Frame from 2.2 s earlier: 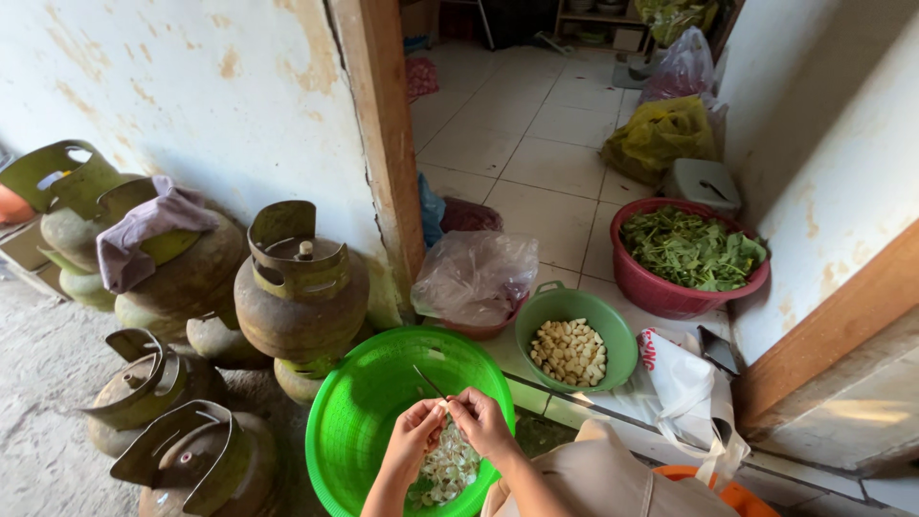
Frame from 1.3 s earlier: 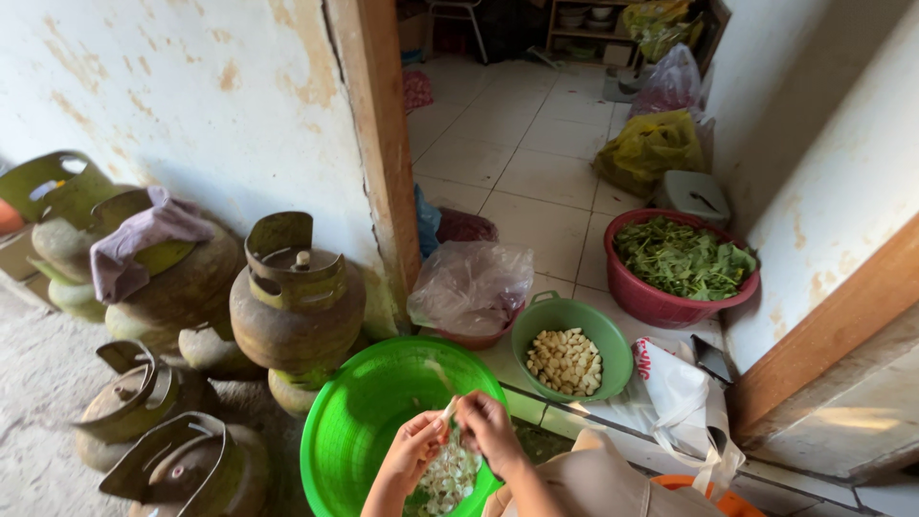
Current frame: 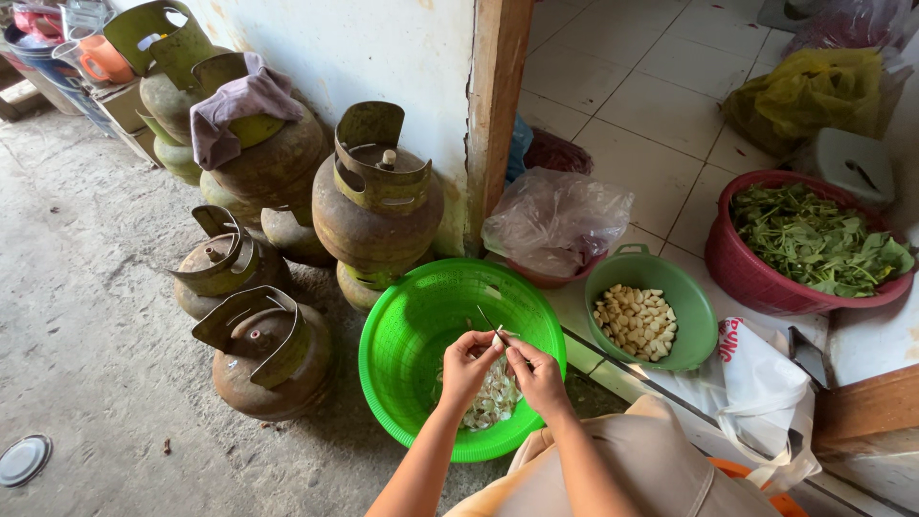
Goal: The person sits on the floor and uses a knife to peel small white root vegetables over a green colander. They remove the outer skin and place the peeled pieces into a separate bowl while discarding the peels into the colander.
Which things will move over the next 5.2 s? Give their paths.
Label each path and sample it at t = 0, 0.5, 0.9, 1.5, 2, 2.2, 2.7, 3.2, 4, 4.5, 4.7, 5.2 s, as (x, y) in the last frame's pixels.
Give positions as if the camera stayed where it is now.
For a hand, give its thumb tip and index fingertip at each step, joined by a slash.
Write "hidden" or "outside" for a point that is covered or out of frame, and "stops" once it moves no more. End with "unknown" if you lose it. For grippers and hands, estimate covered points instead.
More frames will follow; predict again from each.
small kitchen knife: (498, 335) (503, 333) (527, 341) (521, 344) (517, 345) (515, 346) (521, 348) (523, 349) (490, 347) (495, 345) (502, 336) (511, 334)
garlic clove: (497, 340) (496, 339) (485, 333) (619, 309) hidden hidden hidden hidden hidden hidden hidden hidden
garlic clove: hidden hidden hidden hidden (509, 338) (482, 346) (489, 359) (495, 356) (485, 350) (489, 344) (498, 342) (501, 337)
left hand: (501, 345)/(498, 336) (493, 337)/(496, 329) (478, 333)/(488, 326) (617, 308)/(619, 301) (511, 334)/(518, 305) (478, 343)/(484, 330) (490, 360)/(490, 353) (485, 349)/(494, 346) (482, 349)/(485, 351) (488, 343)/(489, 346) (495, 341)/(496, 343) (499, 335)/(503, 334)
right hand: (509, 351)/(501, 335) (514, 349)/(499, 341) (531, 341)/(518, 336) (509, 364)/(514, 362) (500, 367)/(509, 369) (505, 363)/(508, 360) (498, 360)/(501, 360) (507, 352)/(502, 341) (496, 363)/(490, 342) (503, 353)/(494, 344) (510, 349)/(501, 346) (519, 344)/(515, 350)

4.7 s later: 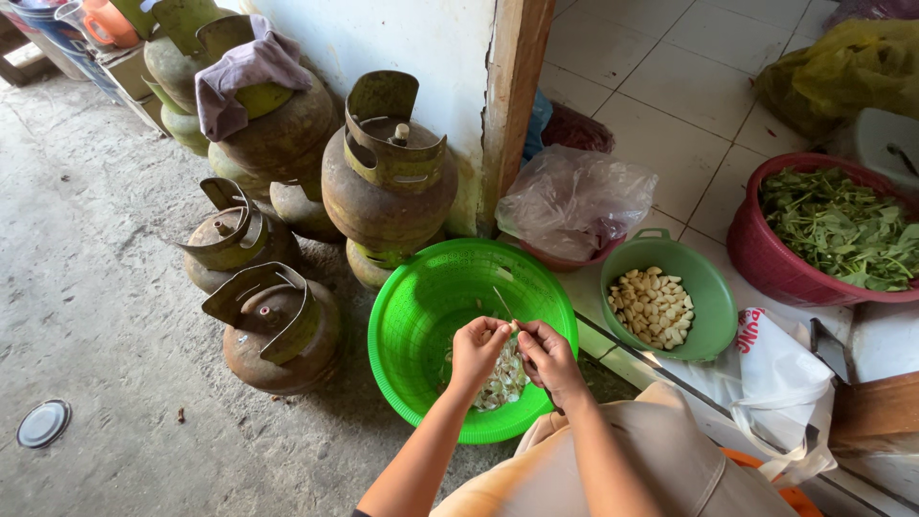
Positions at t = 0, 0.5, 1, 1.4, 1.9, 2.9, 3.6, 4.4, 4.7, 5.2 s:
small kitchen knife: (514, 322) (524, 320) (530, 317) (509, 326) (518, 324) (548, 333) (545, 338) (542, 345) stops
garlic clove with papery skin: hidden hidden hidden hidden hidden hidden (575, 306) (512, 341) stops
left hand: (506, 326)/(507, 328) (511, 321)/(515, 320) (502, 323)/(506, 317) (502, 324)/(504, 317) (505, 325)/(507, 319) (508, 326)/(509, 321) (574, 306)/(582, 273) (506, 342)/(514, 331) (506, 342)/(511, 334) (507, 341)/(511, 337)
right hand: (522, 335)/(513, 331) (532, 331)/(528, 337) (535, 327)/(525, 320) (518, 339)/(509, 327) (525, 335)/(515, 327) (541, 334)/(535, 333) (524, 349)/(529, 350) (519, 345)/(514, 333) stops

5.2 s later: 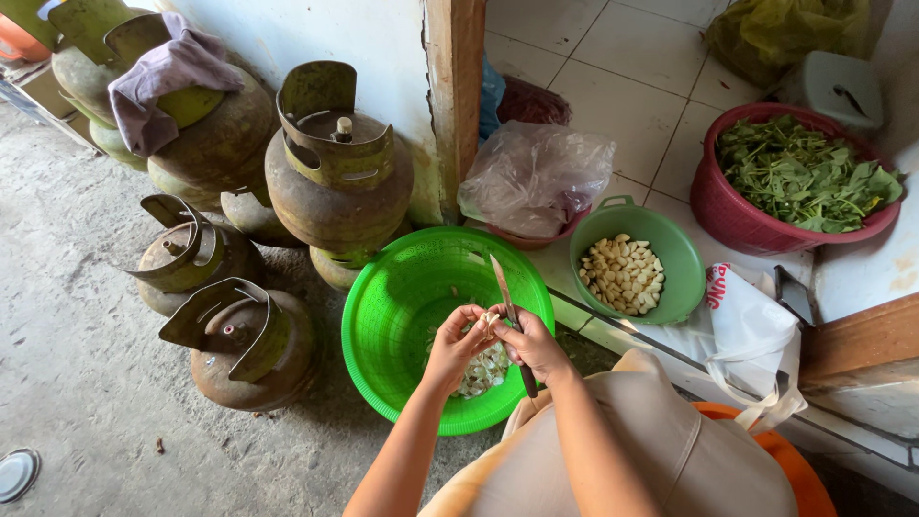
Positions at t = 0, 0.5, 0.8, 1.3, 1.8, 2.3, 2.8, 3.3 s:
small kitchen knife: (513, 317) (524, 312) (530, 311) (529, 312) (484, 301) (478, 317) (486, 310) (492, 310)
garlic clove with papery skin: (488, 320) (504, 308) (508, 304) (492, 308) (474, 309) (472, 319) (481, 317) (485, 317)
left hand: (483, 321)/(487, 317) (469, 310)/(467, 312) (464, 311)/(466, 302) (493, 318)/(491, 309) (471, 312)/(473, 302) (466, 313)/(467, 320) (480, 313)/(481, 319) (476, 311)/(488, 316)
right hand: (494, 322)/(489, 318) (504, 312)/(502, 306) (511, 307)/(506, 296) (505, 312)/(508, 310) (497, 318)/(489, 293) (484, 330)/(478, 310) (493, 323)/(492, 318) (500, 319)/(501, 322)

